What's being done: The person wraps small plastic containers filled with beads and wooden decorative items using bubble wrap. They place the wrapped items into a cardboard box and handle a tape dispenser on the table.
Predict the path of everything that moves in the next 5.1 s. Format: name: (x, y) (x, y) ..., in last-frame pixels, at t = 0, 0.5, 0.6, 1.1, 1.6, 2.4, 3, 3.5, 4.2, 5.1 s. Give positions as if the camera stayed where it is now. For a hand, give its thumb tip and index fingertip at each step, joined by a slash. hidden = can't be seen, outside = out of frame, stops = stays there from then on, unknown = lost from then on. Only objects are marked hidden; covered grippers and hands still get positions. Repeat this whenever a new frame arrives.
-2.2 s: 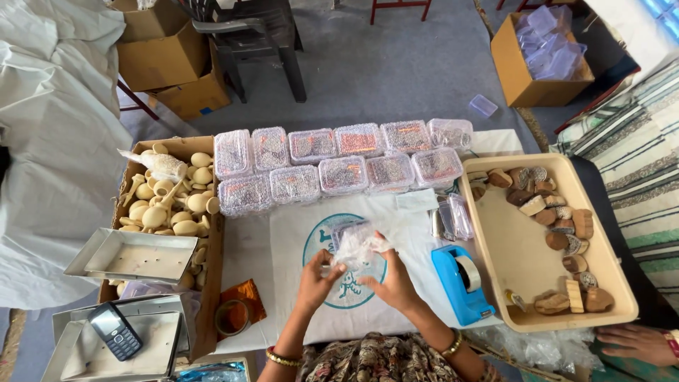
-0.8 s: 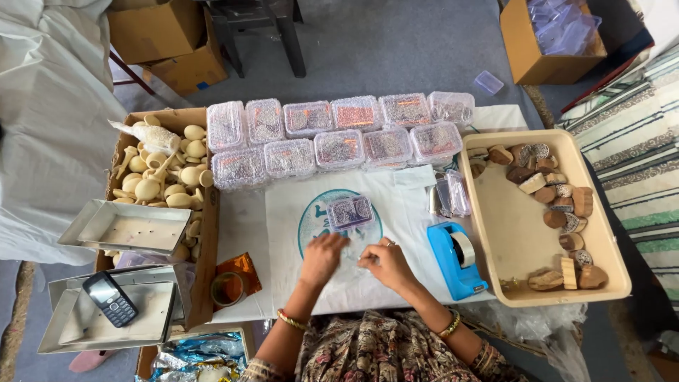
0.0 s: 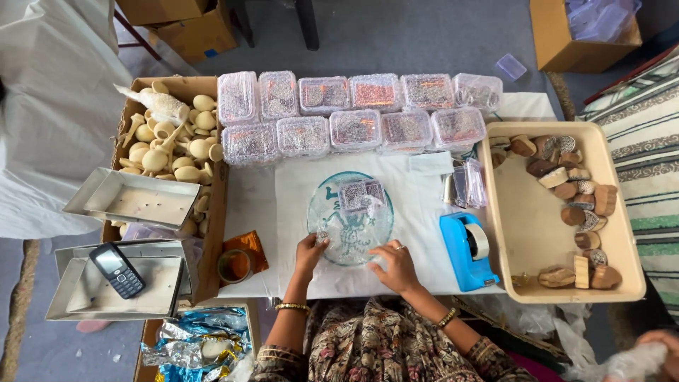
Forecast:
small clear plastic container with wooden blocks: (361, 195) (361, 195) (361, 195) (361, 195) (361, 195) (361, 195) (361, 195) (361, 195) (352, 188) (347, 227)
small bubble wrap piece: (349, 231) (356, 227) (350, 225) (344, 221) (342, 225) (340, 228) (334, 229) (335, 224) (323, 220) (340, 230)
left hand: (328, 240)/(325, 236) (334, 236)/(334, 225) (350, 250)/(355, 240) (343, 254)/(342, 244) (322, 241)/(315, 216) (356, 266)/(363, 259) (346, 254)/(344, 214) (340, 248)/(344, 212) (347, 263)/(344, 217) (335, 242)/(319, 206)
right hand: (369, 263)/(372, 252) (381, 234)/(384, 234) (384, 233)/(386, 236) (369, 239)/(362, 233) (359, 261)/(345, 228) (360, 256)/(352, 226) (351, 202)/(347, 200) (407, 166)/(401, 166) (371, 202)/(345, 178) (357, 251)/(349, 209)

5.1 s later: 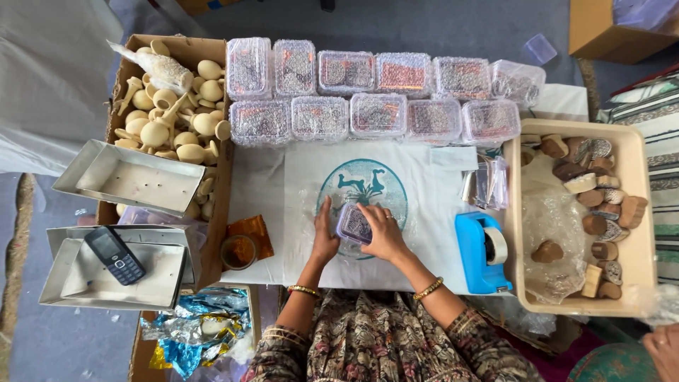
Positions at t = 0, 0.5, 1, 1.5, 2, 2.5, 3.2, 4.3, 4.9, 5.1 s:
small clear plastic container with wooden blocks: (356, 223) (351, 227) (352, 228) (357, 230) (399, 177) (408, 180) stops
small bubble wrap piece: (355, 233) (355, 233) (355, 233) (354, 219) (354, 223) (432, 243) (390, 248) (427, 262) (408, 252) (426, 256)
larger bubble wrap sheet: (554, 236) (554, 236) (554, 236) (554, 236) (554, 236) (554, 236) (546, 243) (429, 236) (380, 217) (348, 210)
strip of brown tape: hidden hidden hidden hidden hidden hidden hidden hidden (407, 219) (390, 222)
left hand: (342, 235)/(327, 198) (319, 232)/(320, 210) (288, 193)/(272, 169) (349, 253)/(343, 222) (334, 243)/(342, 236) (401, 242)/(389, 206) (357, 220)/(366, 242) (425, 267)/(429, 241) (382, 233)/(398, 229) (358, 224)/(369, 224)
right hand: (363, 248)/(360, 204) (359, 250)/(348, 210) (361, 250)/(349, 213) (363, 248)/(357, 212) (395, 206)/(402, 172) (398, 249)/(403, 231) (555, 278)/(597, 280) (427, 276)/(421, 269) (392, 272)/(389, 253) (412, 268)/(406, 261)

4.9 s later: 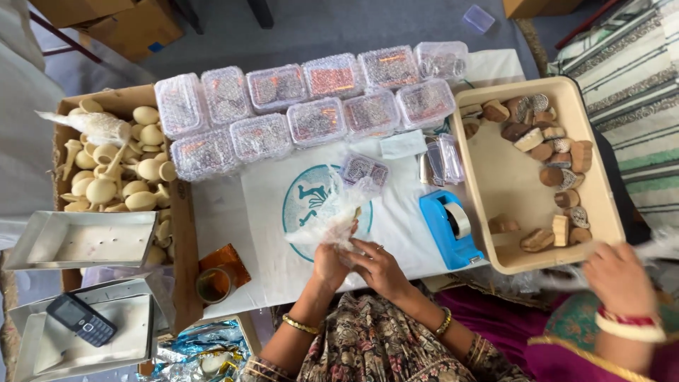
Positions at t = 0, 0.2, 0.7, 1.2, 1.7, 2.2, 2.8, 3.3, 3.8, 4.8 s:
small bubble wrap piece: (346, 248) (368, 247) (378, 262) (290, 287) outside outside outside hidden hidden hidden
larger bubble wrap sheet: (334, 218) (304, 218) (292, 221) (288, 264) (302, 253) (295, 253) (310, 243) (311, 218) (322, 220) (327, 224)
strip of brown tape: (356, 213) (344, 220) (340, 231) (302, 282) (300, 281) (292, 285) (315, 272) (344, 227) (389, 231) (366, 261)
left hand: (336, 233)/(350, 225) (313, 230)/(324, 227) (296, 232)/(304, 235) (301, 268)/(308, 268) (221, 375)/(240, 379) outside (285, 274)/(261, 247) (278, 228)/(266, 217) (335, 257)/(322, 219) (316, 255)/(322, 223)
right hand: (352, 268)/(343, 251) (374, 259)/(365, 253) (390, 266)/(382, 262) (306, 291)/(289, 283) (327, 250)/(309, 247) (321, 251)/(303, 249) (337, 242)/(325, 225) (346, 224)/(359, 195) (389, 239)/(388, 229) (367, 183)/(355, 168)

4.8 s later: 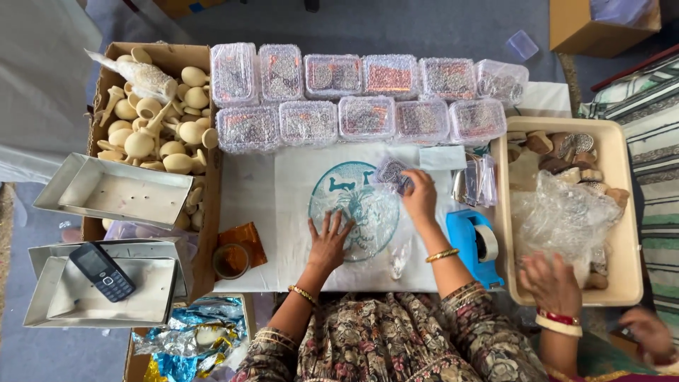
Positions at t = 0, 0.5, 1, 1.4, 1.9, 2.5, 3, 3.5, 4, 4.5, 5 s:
small clear plastic container with wooden blocks: (394, 177) (392, 175) (418, 201) (359, 247) (363, 226) (358, 222) (357, 222) (357, 222) (358, 224) (359, 218) (362, 211)
strip of brown tape: (399, 267) (385, 282) (385, 282) (385, 282) (385, 282) (385, 282) hidden hidden hidden hidden hidden
left hand: (341, 249)/(354, 219) (357, 253)/(358, 227) (358, 245)/(369, 209) (330, 213)/(334, 201) (335, 230)/(336, 209) (341, 221)/(338, 205) (333, 225)/(323, 207) (330, 196)/(340, 185) (346, 243)/(351, 210) (346, 238)/(347, 215) (346, 235)/(356, 215)
right hand: (408, 189)/(401, 172) (397, 204)/(392, 165) (416, 226)/(421, 191) (365, 261)/(356, 233) (375, 217)/(372, 208) (364, 214)/(367, 201) (391, 217)/(390, 199) (378, 196)/(363, 177) (376, 221)/(376, 218) (385, 216)/(378, 215) (361, 262)/(362, 234)

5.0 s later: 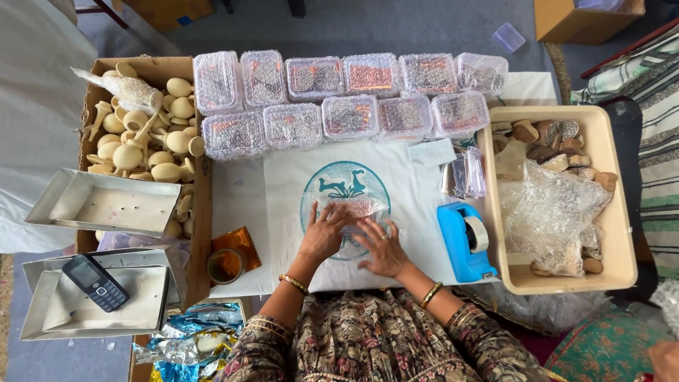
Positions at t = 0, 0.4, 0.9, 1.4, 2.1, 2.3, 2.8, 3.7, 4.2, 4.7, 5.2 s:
larger bubble wrap sheet: (350, 221) (349, 219) (347, 220) (348, 220) (355, 216) (355, 215) (357, 215) (360, 213) stops
left hand: (340, 235)/(348, 215) (346, 236)/(349, 221) (328, 229)/(340, 218) (317, 212)/(324, 202) (359, 233)/(365, 209) (358, 235)/(366, 209) (359, 235)/(366, 210) (368, 224)/(373, 211) (364, 218)/(369, 205) (362, 219)/(373, 205) (371, 215)/(370, 211)
right hand: (355, 261)/(355, 233) (363, 225)/(362, 224) (365, 219)/(364, 216) (360, 219)/(364, 216) (386, 220)/(388, 193) (377, 220)/(379, 197) (416, 207)/(410, 203) (384, 221)/(385, 217) (387, 212)/(395, 209) (404, 204)/(407, 204) (393, 215)/(401, 204)

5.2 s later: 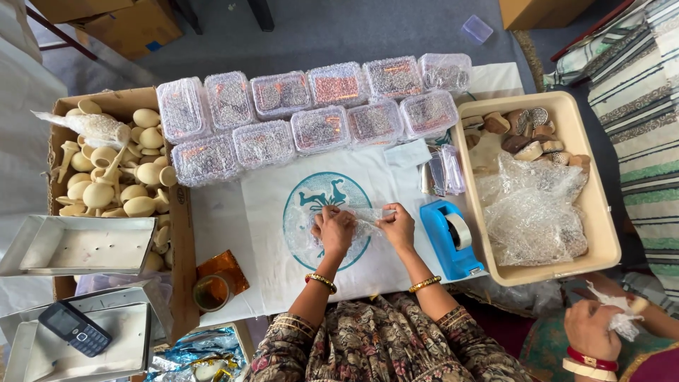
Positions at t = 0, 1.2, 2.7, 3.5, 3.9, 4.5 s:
larger bubble wrap sheet: (348, 223) (343, 225) (318, 227) (328, 228) (324, 231) (323, 232)
left hand: (355, 225)/(353, 220) (349, 222)/(346, 215) (334, 235)/(329, 226) (333, 233)/(331, 231) stops
right hand: (377, 221)/(383, 210) (364, 219)/(372, 216) (340, 232)/(338, 221) (345, 231)/(348, 228) (340, 234)/(341, 222) (348, 234)/(336, 221)

